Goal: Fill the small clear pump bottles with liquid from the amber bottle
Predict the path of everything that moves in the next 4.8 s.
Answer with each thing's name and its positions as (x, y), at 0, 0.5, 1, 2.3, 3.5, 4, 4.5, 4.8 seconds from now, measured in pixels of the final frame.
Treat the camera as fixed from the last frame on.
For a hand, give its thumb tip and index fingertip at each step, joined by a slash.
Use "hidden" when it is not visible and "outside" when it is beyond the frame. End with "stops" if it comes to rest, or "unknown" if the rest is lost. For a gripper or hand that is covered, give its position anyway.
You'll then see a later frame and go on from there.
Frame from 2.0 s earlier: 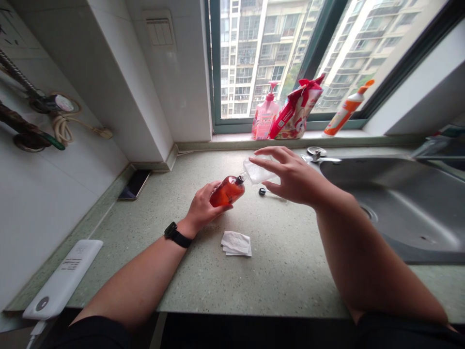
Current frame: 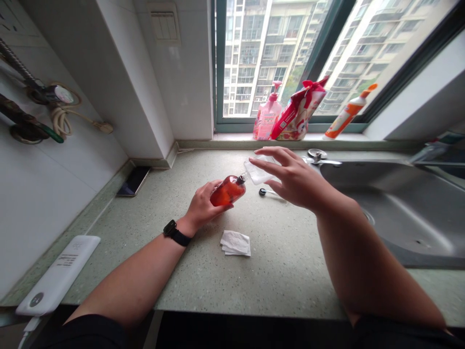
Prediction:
small clear square bottle: (259, 170) (258, 169) (257, 168) (255, 169) (248, 167) (243, 166) (238, 166) (236, 165)
right hand: (267, 177)/(245, 161) (265, 176)/(243, 160) (263, 176)/(242, 161) (261, 178)/(240, 162) (256, 173)/(232, 161) (252, 169)/(228, 162) (249, 168)/(220, 162) (247, 167)/(219, 163)

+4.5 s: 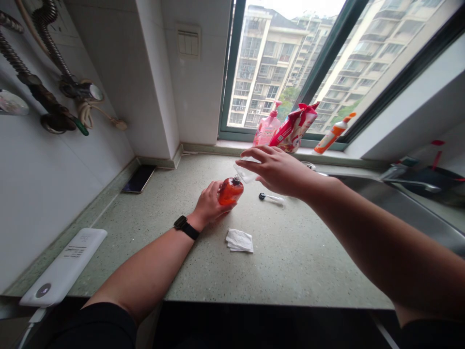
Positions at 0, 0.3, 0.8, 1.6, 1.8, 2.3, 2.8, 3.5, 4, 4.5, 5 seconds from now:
amber bottle: (230, 193) (231, 192) (230, 193) (230, 193) (230, 193) (229, 193) (228, 193) (226, 192) (228, 192) (230, 191) (219, 185)
small clear square bottle: (248, 170) (247, 169) (244, 170) (240, 170) (239, 170) (235, 171) (232, 173) (230, 171) (243, 170) (254, 176) (248, 194)
left hand: (235, 203)/(228, 186) (236, 204)/(227, 186) (236, 205)/(228, 188) (234, 204)/(226, 188) (234, 204)/(226, 188) (232, 204)/(225, 190) (231, 204)/(224, 188) (230, 203)/(222, 187) (230, 203)/(224, 187) (234, 203)/(227, 182) (225, 195)/(215, 177)
right hand: (258, 172)/(233, 165) (256, 171)/(232, 166) (253, 170)/(230, 167) (245, 170)/(226, 170) (243, 169)/(227, 171) (239, 172)/(225, 173) (233, 172)/(221, 173) (231, 171)/(220, 173) (252, 172)/(227, 165) (258, 183)/(251, 164) (251, 200)/(254, 182)

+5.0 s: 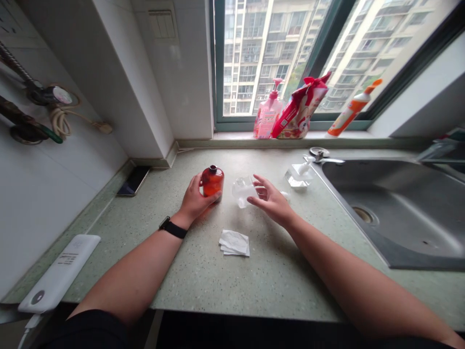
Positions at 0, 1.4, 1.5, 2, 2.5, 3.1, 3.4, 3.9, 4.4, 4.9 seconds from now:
small clear square bottle: (243, 191) (239, 202) (239, 202) (239, 205) (234, 207) (238, 207) (239, 206) (245, 223) (241, 234) (243, 217)
white pump head with tube: hidden (282, 193) (282, 193) (273, 186) (270, 194) (256, 198) (254, 199) (254, 205) (257, 212) (253, 204)
left hand: (219, 193)/(207, 174) (237, 214)/(229, 197) (237, 214)/(229, 197) (238, 215)/(230, 197) (242, 221)/(233, 195) (244, 221)/(237, 197) (244, 220)/(236, 197) (243, 222)/(243, 206) (238, 220)/(252, 214) (245, 222)/(238, 203)
right hand: (246, 198)/(251, 176) (277, 199)/(277, 189) (280, 202)/(280, 194) (271, 193)/(272, 185) (270, 199)/(268, 193) (253, 205)/(250, 196) (251, 206)/(245, 197) (255, 211)/(245, 202) (258, 219)/(246, 209) (249, 213)/(250, 203)

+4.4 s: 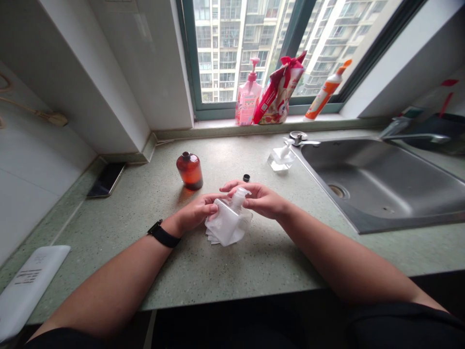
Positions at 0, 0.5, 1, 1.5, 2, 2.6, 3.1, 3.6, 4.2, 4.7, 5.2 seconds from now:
small clear square bottle: (225, 222) (228, 205) (223, 197) (225, 197) (229, 205) (223, 197) (226, 190) (226, 193) (207, 174) (144, 168) (140, 172)
white pump head with tube: (239, 198) (236, 190) (234, 186) (234, 186) (237, 190) (235, 189) (229, 182) (227, 184) (200, 166) (135, 155) (134, 158)
left hand: (221, 208)/(236, 201) (230, 210)/(222, 192) (228, 208)/(218, 187) (228, 208)/(218, 186) (229, 213)/(223, 190) (231, 210)/(219, 187) (226, 202)/(215, 183) (223, 204)/(216, 181) (205, 191)/(187, 166) (140, 167)/(127, 160) (144, 170)/(117, 159)
right hand: (242, 205)/(230, 196) (233, 200)/(234, 189) (231, 205)/(225, 185) (240, 196)/(228, 185) (235, 201)/(229, 193) (228, 194)/(232, 190) (258, 163)/(253, 162) (247, 182)/(246, 172) stops

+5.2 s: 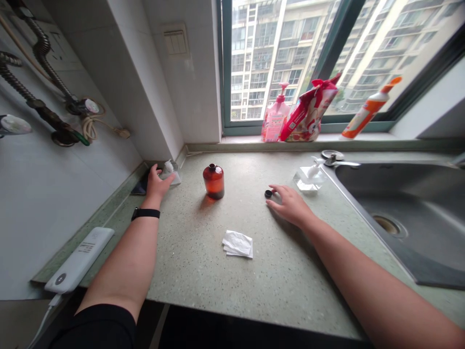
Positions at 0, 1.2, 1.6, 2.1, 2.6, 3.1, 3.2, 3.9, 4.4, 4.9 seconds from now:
small clear square bottle: (309, 179) (280, 177) (244, 206) (245, 211) stops
white pump head with tube: (316, 166) (289, 162) (245, 197) (249, 201) stops
left hand: (175, 176)/(157, 166) (229, 204)/(228, 184) (244, 217)/(239, 190) (249, 223)/(242, 200) stops
right hand: (267, 200)/(267, 188) (281, 184)/(293, 165) (247, 219)/(246, 191) (239, 210)/(244, 202) (244, 209)/(242, 203) (243, 213)/(242, 204) (241, 211)/(241, 201) (244, 208)/(244, 196) (241, 210)/(240, 198) (244, 211)/(244, 203)

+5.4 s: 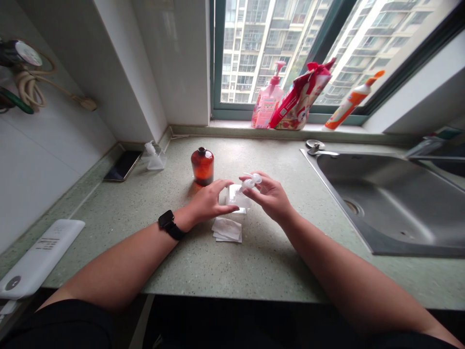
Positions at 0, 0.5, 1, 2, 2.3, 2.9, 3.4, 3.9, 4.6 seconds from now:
small clear square bottle: (237, 198) (236, 197) (235, 194) (234, 194) (234, 194) (234, 194) (234, 194) (234, 196) (242, 179)
white pump head with tube: (250, 182) (267, 175) (265, 185) (281, 182) stops
left hand: (238, 209)/(235, 185) (237, 208)/(232, 184) (235, 205)/(230, 183) (233, 204)/(230, 183) (233, 204)/(229, 183) (233, 204)/(229, 182) (233, 205)/(229, 182) (214, 179)/(209, 163) (209, 178)/(201, 161)
right hand: (243, 191)/(239, 180) (258, 183)/(259, 172) (258, 192)/(259, 186) (275, 186)/(273, 186) (275, 185)/(272, 182) (275, 188)/(272, 184) (263, 185)/(260, 171) (237, 210)/(235, 186) (240, 193)/(244, 174)

